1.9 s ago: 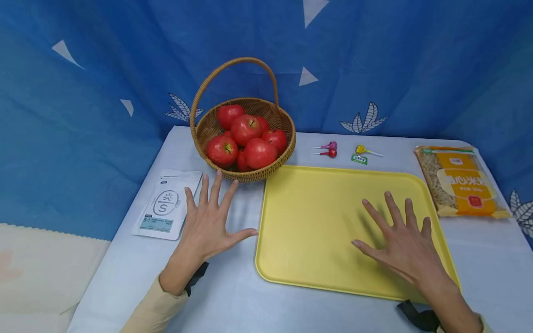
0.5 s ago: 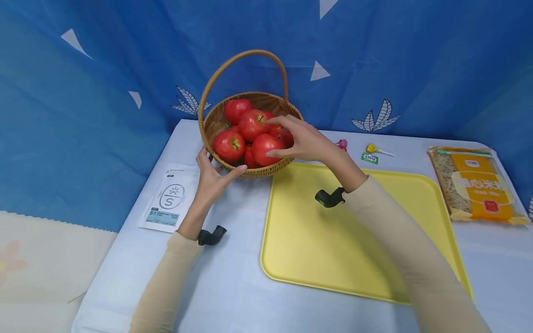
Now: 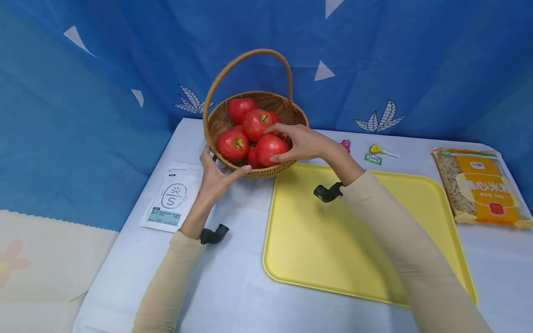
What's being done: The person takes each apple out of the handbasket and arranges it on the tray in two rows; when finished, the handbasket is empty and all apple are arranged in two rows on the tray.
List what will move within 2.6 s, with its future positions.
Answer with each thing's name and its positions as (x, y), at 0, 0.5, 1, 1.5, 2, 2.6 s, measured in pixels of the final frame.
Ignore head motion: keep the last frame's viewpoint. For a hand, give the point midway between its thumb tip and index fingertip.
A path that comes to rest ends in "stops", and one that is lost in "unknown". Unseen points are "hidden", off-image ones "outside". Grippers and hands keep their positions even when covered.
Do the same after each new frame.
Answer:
red apple: (272, 150) (292, 143) (314, 186) (308, 187) stops
right hand: (267, 147) (288, 145) (308, 190) (302, 189) (269, 132) (253, 124)

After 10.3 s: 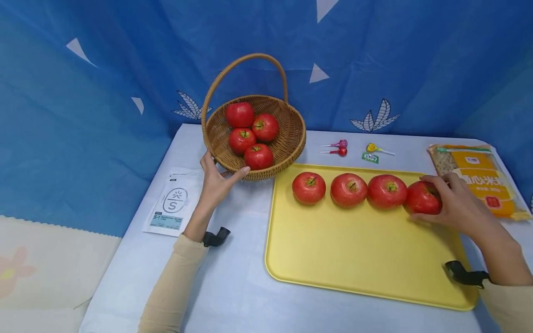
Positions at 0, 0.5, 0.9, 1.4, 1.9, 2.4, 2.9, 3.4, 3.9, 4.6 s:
red apple: (258, 156) (258, 156) (258, 156) (258, 156) (256, 157) (271, 143) (311, 200) (307, 225) stops
right hand: (420, 201) (389, 174) (300, 145) (254, 151) (251, 158) (267, 145) (305, 205) (302, 234) (296, 184) (268, 131)

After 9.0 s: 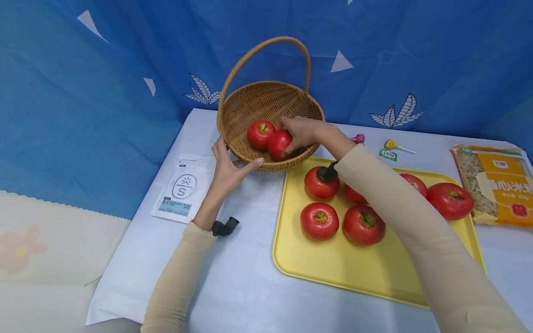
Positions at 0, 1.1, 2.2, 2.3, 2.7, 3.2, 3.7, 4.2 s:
red apple: (281, 144) (411, 194) (412, 230) (410, 231) (410, 231) (410, 231) hidden hidden
right hand: (281, 140) (404, 196) (412, 227) (415, 219) (381, 172) (291, 129) (259, 136) (258, 138)

